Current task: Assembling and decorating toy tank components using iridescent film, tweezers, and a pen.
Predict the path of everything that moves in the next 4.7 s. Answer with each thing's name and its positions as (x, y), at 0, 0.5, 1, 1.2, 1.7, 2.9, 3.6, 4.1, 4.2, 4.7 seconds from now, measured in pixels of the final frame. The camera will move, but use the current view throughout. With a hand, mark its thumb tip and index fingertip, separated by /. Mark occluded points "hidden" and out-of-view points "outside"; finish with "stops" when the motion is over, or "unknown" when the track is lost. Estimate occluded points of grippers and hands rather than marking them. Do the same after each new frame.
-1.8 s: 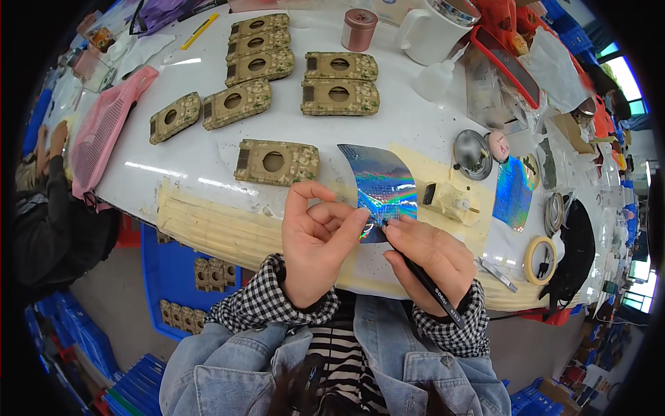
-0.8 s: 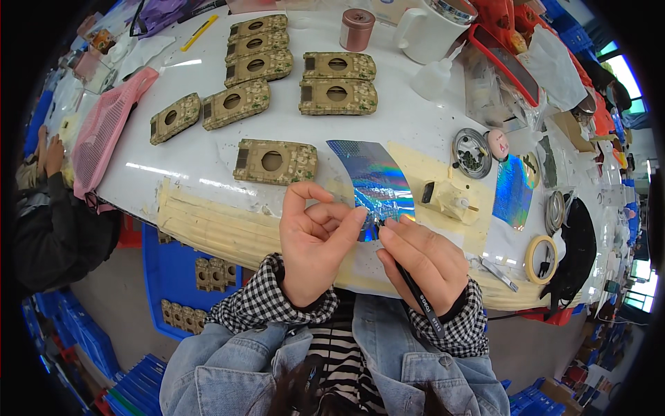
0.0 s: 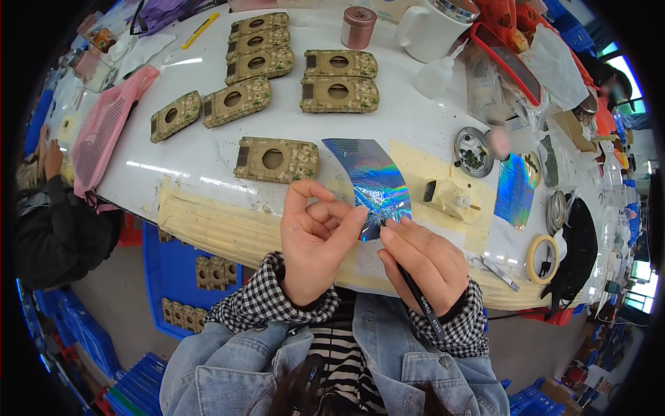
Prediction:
black tweezers: (412, 283) (412, 284) (411, 284) (407, 285) (403, 285) (407, 296) (396, 292) (432, 294) (436, 295) (417, 275)
left hand: (359, 214)/(329, 195) (359, 214)/(327, 194) (359, 215)/(330, 192) (357, 213)/(329, 191) (358, 212)/(327, 194) (343, 200)/(311, 188) (341, 202)/(313, 186) (343, 204)/(316, 186) (345, 204)/(315, 187) (351, 209)/(323, 188)
right hand: (384, 249)/(388, 228) (385, 251)/(388, 230) (385, 249)/(389, 230) (382, 251)/(386, 229) (377, 255)/(382, 232) (385, 280)/(387, 260) (379, 268)/(379, 253) (400, 272)/(408, 257) (399, 281)/(412, 257) (376, 259)/(380, 228)

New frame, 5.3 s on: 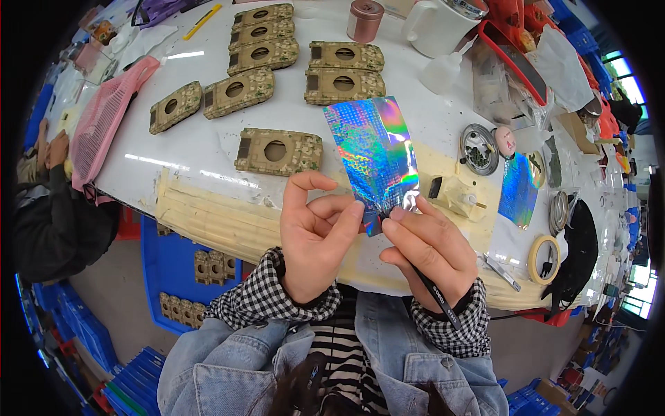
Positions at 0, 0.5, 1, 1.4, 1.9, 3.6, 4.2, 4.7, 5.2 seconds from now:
blue iridescent film sheet: (374, 159) (376, 163) (371, 162) (384, 172) (377, 171) (375, 169) (380, 170) stops
black tweezers: (419, 271) (416, 274) (416, 274) (420, 277) hidden (416, 277) (410, 283) (409, 283) (421, 289)

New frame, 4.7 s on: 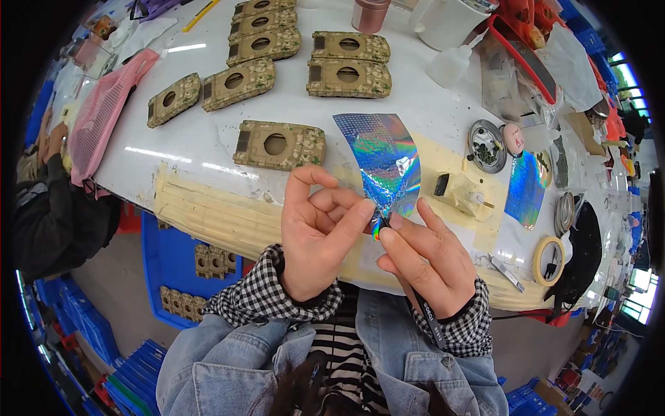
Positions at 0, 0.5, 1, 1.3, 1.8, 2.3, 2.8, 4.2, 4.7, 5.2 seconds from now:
blue iridescent film sheet: (386, 167) (387, 169) (386, 177) (386, 177) (386, 177) (384, 176) (386, 176) (376, 153) (383, 171) (380, 167)
black tweezers: (412, 284) (424, 291) (431, 289) (421, 286) (429, 287) (420, 285) (424, 279) (439, 265) (437, 269) (424, 276)
right hand: (378, 261)/(385, 232) (382, 264)/(391, 232) (406, 272)/(413, 251) (398, 266)/(404, 243) (399, 275)/(409, 249) (397, 261)/(404, 241) (398, 266)/(406, 245) (392, 251)/(397, 215) (390, 257)/(393, 220) (385, 253)/(387, 220)

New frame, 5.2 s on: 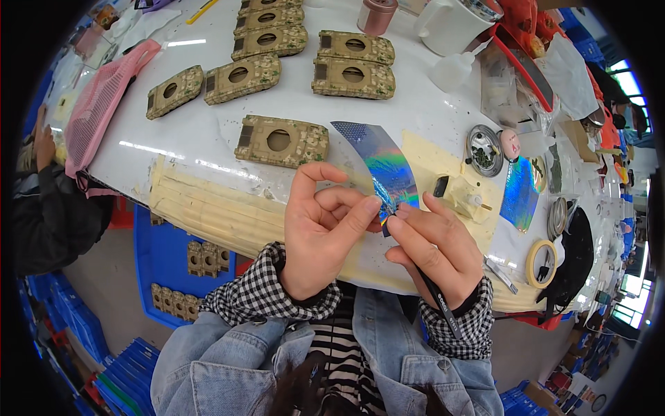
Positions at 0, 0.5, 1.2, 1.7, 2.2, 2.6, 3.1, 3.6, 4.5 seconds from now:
blue iridescent film sheet: (383, 167) (386, 171) (382, 170) (380, 163) (377, 157) (371, 162) (383, 158) (379, 154) (390, 177)
black tweezers: (425, 275) (422, 276) (424, 276) (435, 269) (437, 267) (436, 268) (414, 284) (413, 283) (434, 292)
right hand: (386, 252)/(391, 219) (385, 253)/(392, 220) (386, 252)/(395, 218) (392, 248)/(400, 212) (394, 247)/(402, 211) (394, 241)/(399, 212) (380, 252)/(387, 222) (378, 255)/(383, 226) (412, 268)/(418, 248)

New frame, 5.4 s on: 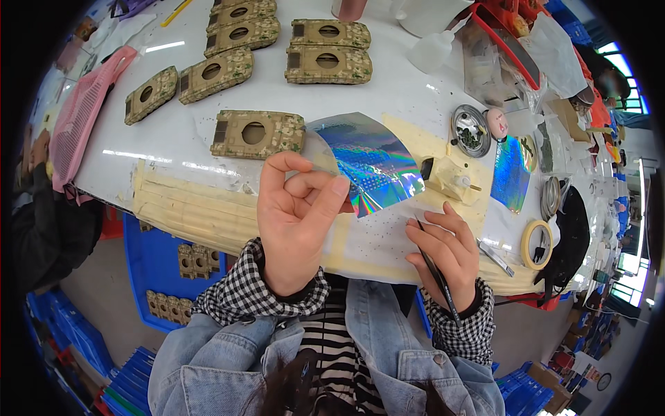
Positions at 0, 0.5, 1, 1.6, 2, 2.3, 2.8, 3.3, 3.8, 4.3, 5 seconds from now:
blue iridescent film sheet: (369, 163) (375, 165) (374, 162) (371, 163) (364, 156) (370, 155) (360, 156) (358, 155) (362, 150) (374, 166) (372, 166)
black tweezers: (435, 271) (435, 279) (422, 264) (421, 263) (418, 263) (419, 267) (415, 265) (414, 268) (412, 275) (434, 282) (420, 288)
left hand: (334, 185)/(311, 158) (347, 193)/(314, 163) (353, 198)/(322, 162) (354, 198)/(320, 162) (352, 200)/(319, 167) (350, 199)/(318, 166) (351, 199)/(317, 169) (352, 198)/(318, 169) (351, 197)/(320, 168) (345, 190)/(313, 163) (339, 185)/(310, 159)
right hand: (406, 254)/(412, 227) (394, 259)/(406, 230) (377, 245)/(382, 215) (378, 242)/(383, 213) (375, 243)/(380, 212) (375, 244)/(380, 213) (373, 244)/(379, 214) (372, 245)/(378, 215) (372, 248)/(375, 220) (406, 269)/(412, 246) (400, 264)/(404, 248)

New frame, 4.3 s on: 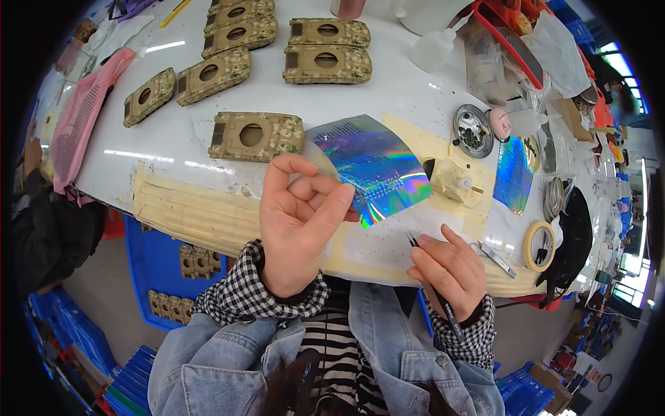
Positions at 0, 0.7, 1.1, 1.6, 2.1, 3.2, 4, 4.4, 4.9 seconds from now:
black tweezers: (435, 286) (421, 291) (453, 301) (417, 270) (421, 270) hidden (420, 268) (414, 277) (427, 269)
left hand: (345, 193)/(312, 165) (339, 187)/(309, 160) (347, 194)/(317, 162) (351, 194)/(319, 159) (355, 200)/(322, 161) stops
right hand: (407, 272)/(413, 250) (401, 267)/(405, 251) (411, 282)/(433, 252) (376, 243)/(380, 217) (378, 247)/(383, 219) unknown

